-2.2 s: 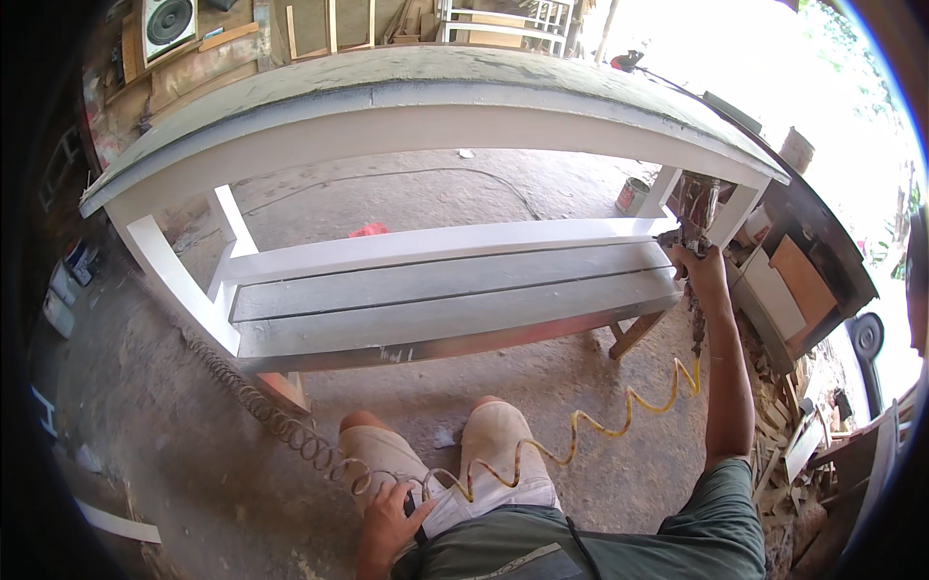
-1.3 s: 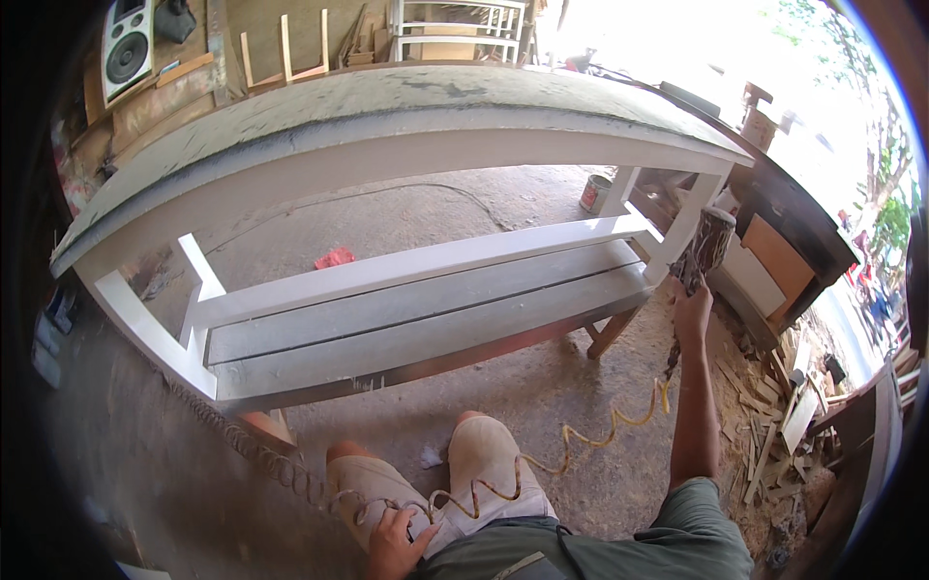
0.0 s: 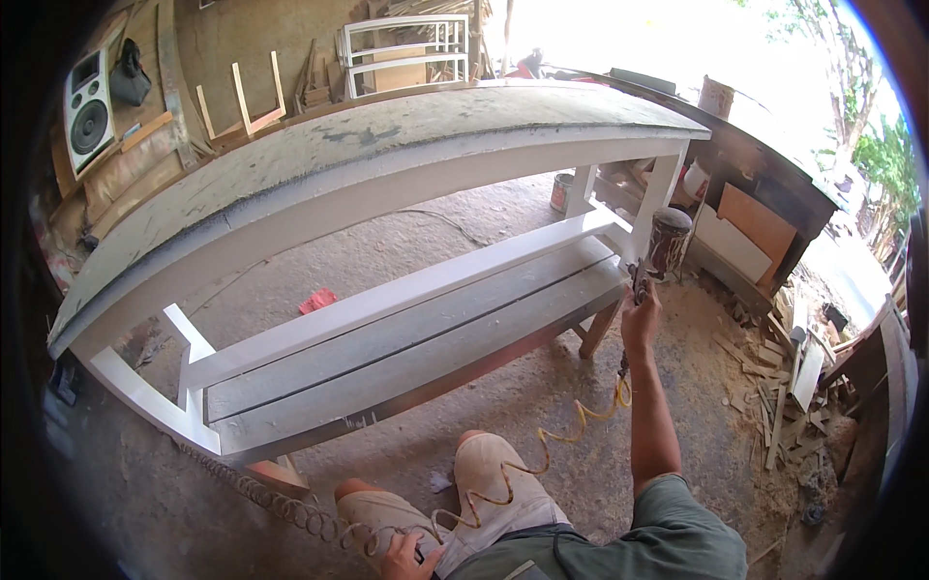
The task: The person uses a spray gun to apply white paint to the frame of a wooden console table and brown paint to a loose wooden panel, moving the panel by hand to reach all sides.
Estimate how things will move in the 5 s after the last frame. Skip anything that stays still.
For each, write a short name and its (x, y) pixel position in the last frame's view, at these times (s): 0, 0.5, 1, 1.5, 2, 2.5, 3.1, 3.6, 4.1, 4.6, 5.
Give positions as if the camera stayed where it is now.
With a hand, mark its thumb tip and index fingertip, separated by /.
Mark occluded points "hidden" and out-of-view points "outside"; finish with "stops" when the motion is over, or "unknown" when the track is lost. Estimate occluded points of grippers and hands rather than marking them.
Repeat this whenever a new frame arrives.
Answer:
paint spray gun with cup: (650, 267) (675, 296) (724, 237) (752, 204) (750, 231) (755, 202) (726, 228) (672, 238) (600, 273) (624, 295) (640, 311)
yellow coiled air hose: (472, 507) (497, 494) (504, 479) (513, 496) (524, 498) (535, 493) (498, 517) (460, 527) (410, 534) (374, 500) (387, 503)
left hand: (439, 551)/(422, 535) (432, 543)/(416, 529) (433, 536)/(416, 526) (458, 537)/(445, 522) (459, 542)/(444, 527) (472, 542)/(455, 527) (460, 548)/(441, 534) (448, 548)/(425, 533) (418, 527)/(391, 516) (375, 487)/(346, 477) (138, 359)/(174, 317)
right hand: (630, 286)/(640, 274) (650, 309)/(660, 301) (700, 244)/(697, 247) (728, 216)/(727, 219) (729, 252)/(725, 251) (737, 218)/(736, 213) (697, 270)/(697, 266) (646, 303)/(643, 290) (609, 358)/(593, 311) (557, 343)/(545, 302) (606, 324)/(592, 289)

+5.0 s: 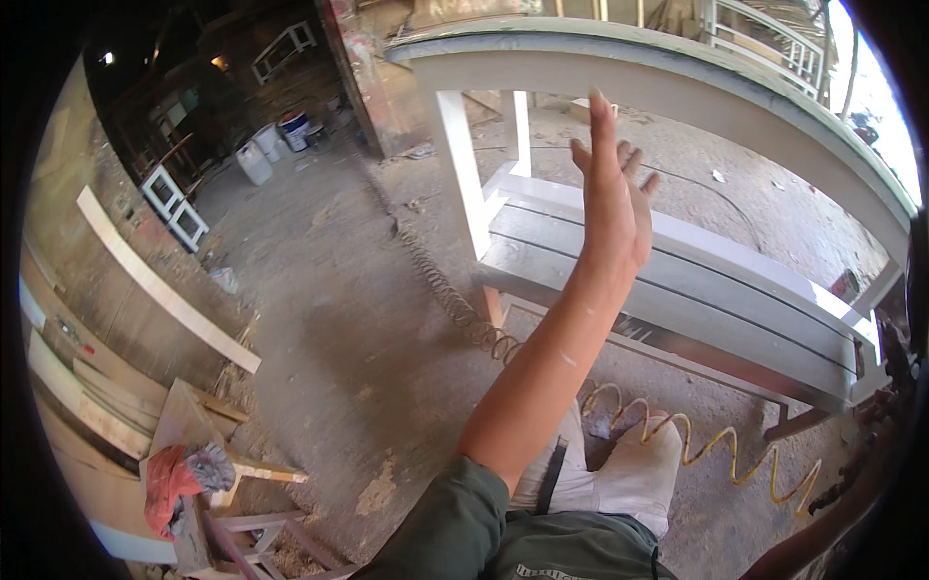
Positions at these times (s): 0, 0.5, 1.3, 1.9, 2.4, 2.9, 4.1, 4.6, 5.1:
paint spray gun with cup: (888, 406) (901, 380) hidden hidden hidden (887, 280) (576, 103) (596, 109) (621, 141)
yellow coiled air hose: (617, 409) (641, 419) (659, 421) (674, 414) (633, 405) (601, 395) (522, 376) stops
long paint-stained wooden panel: (646, 36) (671, 47) (713, 54) (697, 54) stops
left hand: (597, 110)/(584, 119) (636, 58)/(611, 91) (644, 43)/(604, 63) (570, 348)/(533, 322) (547, 385)/(529, 370) (537, 391)/(521, 378) (530, 395)/(508, 379) stops

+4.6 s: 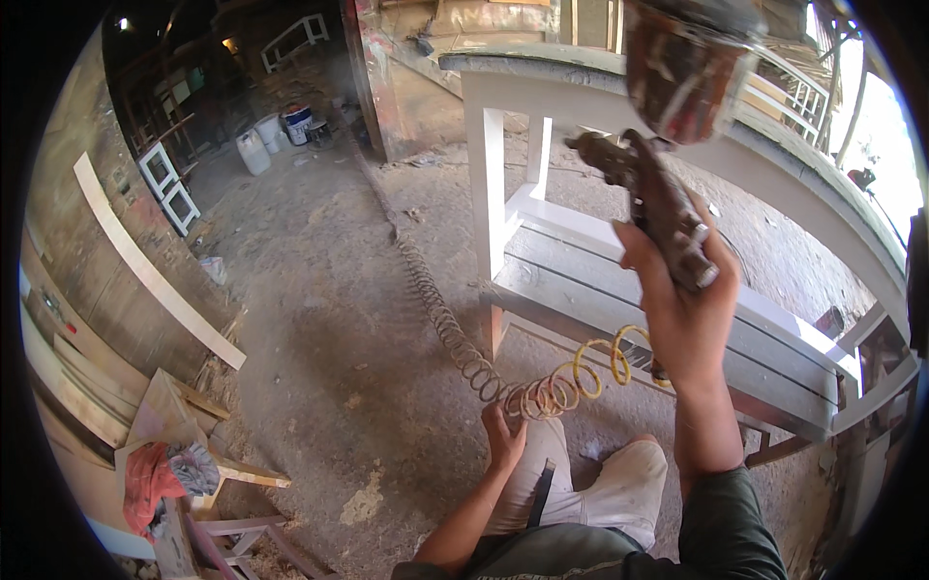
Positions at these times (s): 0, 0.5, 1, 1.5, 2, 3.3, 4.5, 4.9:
paint spray gun with cup: (662, 162) (679, 196) (617, 179) (777, 275) (869, 382) hidden hidden (878, 401)
yellow coiled air hose: (534, 397) (534, 400) (525, 398) (561, 405) (616, 431) (679, 468) (658, 456) (640, 444)
left hand: (527, 417)/(504, 398) (530, 412)/(509, 397) (525, 415)/(503, 396) (529, 411)/(510, 398) (532, 407)/(516, 401) (543, 409)/(529, 401) stops
right hand: (620, 238)/(649, 174) (635, 272)/(666, 208) (581, 250)/(608, 188) (727, 343)/(763, 285) (826, 424)/(852, 392) unknown

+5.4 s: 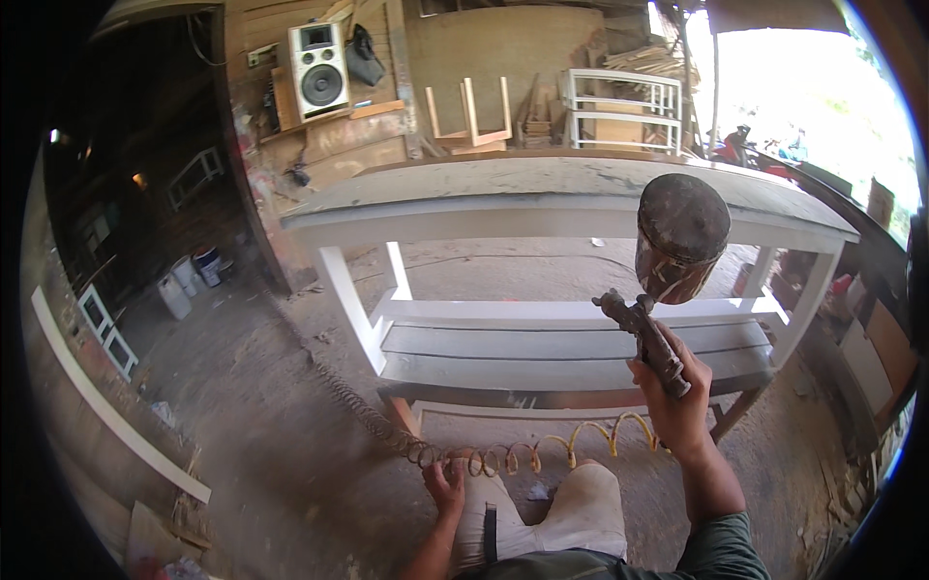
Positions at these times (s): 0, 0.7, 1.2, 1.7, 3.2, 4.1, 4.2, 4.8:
paint spray gun with cup: (656, 312) (475, 294) (383, 284) (497, 378) hidden hidden hidden hidden
yellow coiled air hose: (486, 461) (451, 466) (435, 469) (477, 485) (730, 532) (815, 230) (814, 229) (872, 277)
long paint-stained wooden panel: (566, 178) (566, 178) (566, 178) (566, 178) (566, 178) (674, 254) (676, 251) (713, 233)
left hand: (461, 464)/(446, 463) (451, 470)/(437, 470) (440, 476)/(427, 476) (417, 495)/(421, 497) (580, 511)/(564, 517) (608, 237)/(578, 201) (608, 235)/(577, 201) (624, 169)/(577, 142)
right hand: (633, 369)/(648, 324) (476, 347)/(478, 301) (390, 339)/(390, 298) (510, 436)/(505, 393) unknown

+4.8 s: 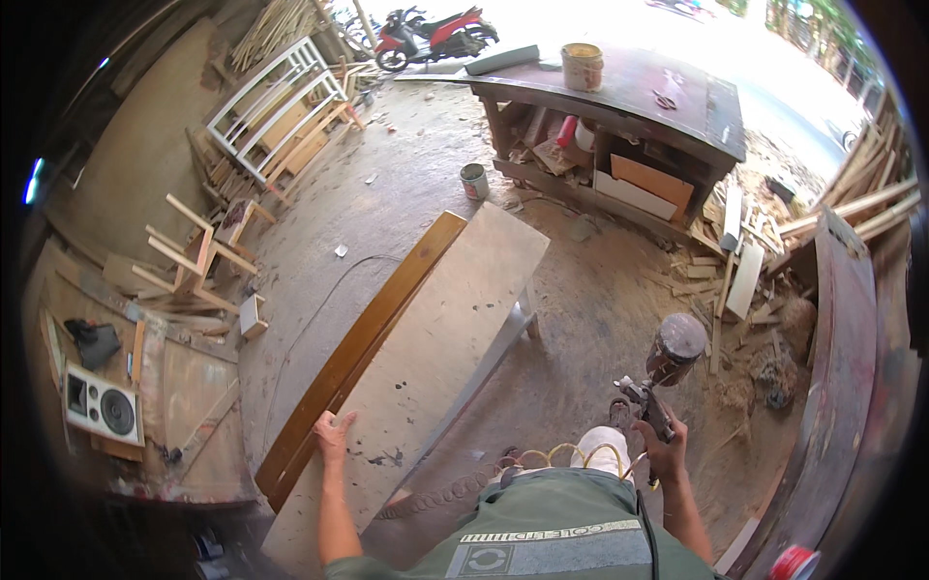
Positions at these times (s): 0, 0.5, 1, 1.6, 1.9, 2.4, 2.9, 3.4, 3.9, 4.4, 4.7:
paint spray gun with cup: (656, 387) (712, 300) (697, 226) (646, 157) (619, 138) (610, 135) (610, 137) (609, 135) (604, 133) (575, 157) (535, 186)
yellow coiled air hose: (515, 458) (587, 388) (606, 320) (637, 246) (611, 231) (601, 222) (599, 223) (604, 222) (607, 227) (605, 263) (605, 289)
long paint-stained wooden panel: (421, 362) (436, 301) (450, 298) (484, 257) (481, 270) (473, 283) (475, 292) (480, 279) (495, 269) stops
left hand: (357, 412)/(328, 425) (394, 375)/(386, 410) (431, 356)/(437, 388) (478, 298)/(492, 326) (483, 302)/(492, 329) (474, 313)/(479, 339) (472, 320)/(468, 367) (471, 311)/(464, 350) (587, 280)/(579, 305) (612, 296)/(603, 307) (613, 325)/(608, 333)
right hand: (637, 427)/(647, 400) (712, 339)/(711, 310) (708, 251)/(698, 228) (668, 179)/(649, 163) (647, 154)/(626, 143) (636, 150)/(614, 139) (635, 152)/(614, 142) (634, 146)/(615, 141) (628, 144)/(614, 144) (596, 170)/(580, 164) (555, 200)/(543, 196)

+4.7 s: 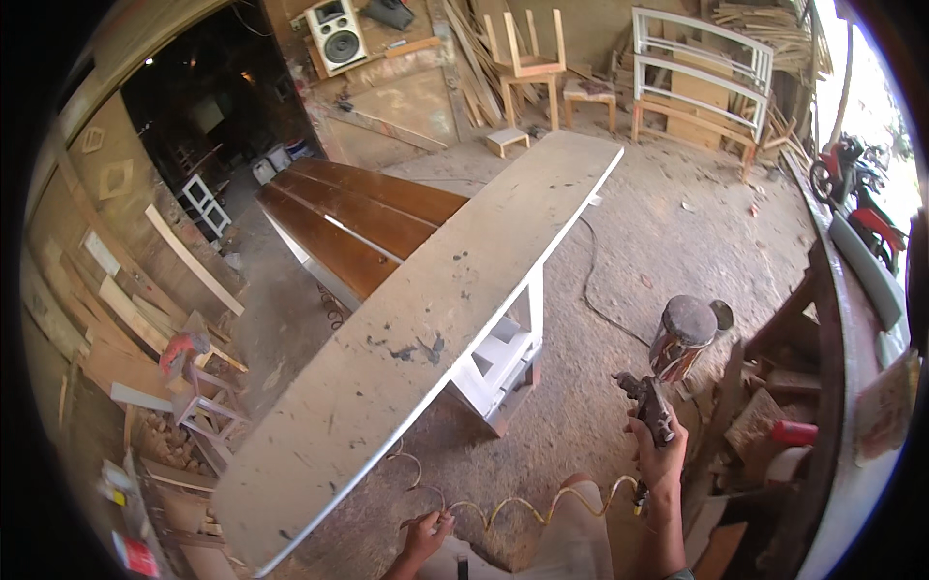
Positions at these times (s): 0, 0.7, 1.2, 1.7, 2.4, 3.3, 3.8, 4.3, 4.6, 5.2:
paint spray gun with cup: (660, 384) (593, 416) (547, 458) (516, 462) (524, 471) (500, 465) (538, 466) (510, 448) (555, 465) (551, 434)
yellow coiled air hose: (479, 513) (477, 491) (453, 504) (444, 505) (441, 505) (435, 506) (440, 504) (439, 503) (444, 503) (459, 499)
left hand: (453, 522)/(447, 514) (486, 492)/(475, 483) (478, 504)/(465, 497) (474, 505)/(459, 492) (475, 510)/(458, 495) (471, 512)/(447, 495) (471, 511)/(449, 494) (470, 509)/(447, 493) (472, 510)/(451, 495) (464, 505)/(451, 491)
right hand: (636, 427)/(643, 404) (575, 445)/(585, 428) (526, 474)/(541, 457) (498, 475)/(513, 456) (505, 476)/(523, 463) (485, 474)/(498, 460) (512, 470)/(535, 456) (488, 460)/(507, 443) (534, 470)/(544, 458) (535, 455)/(540, 438)

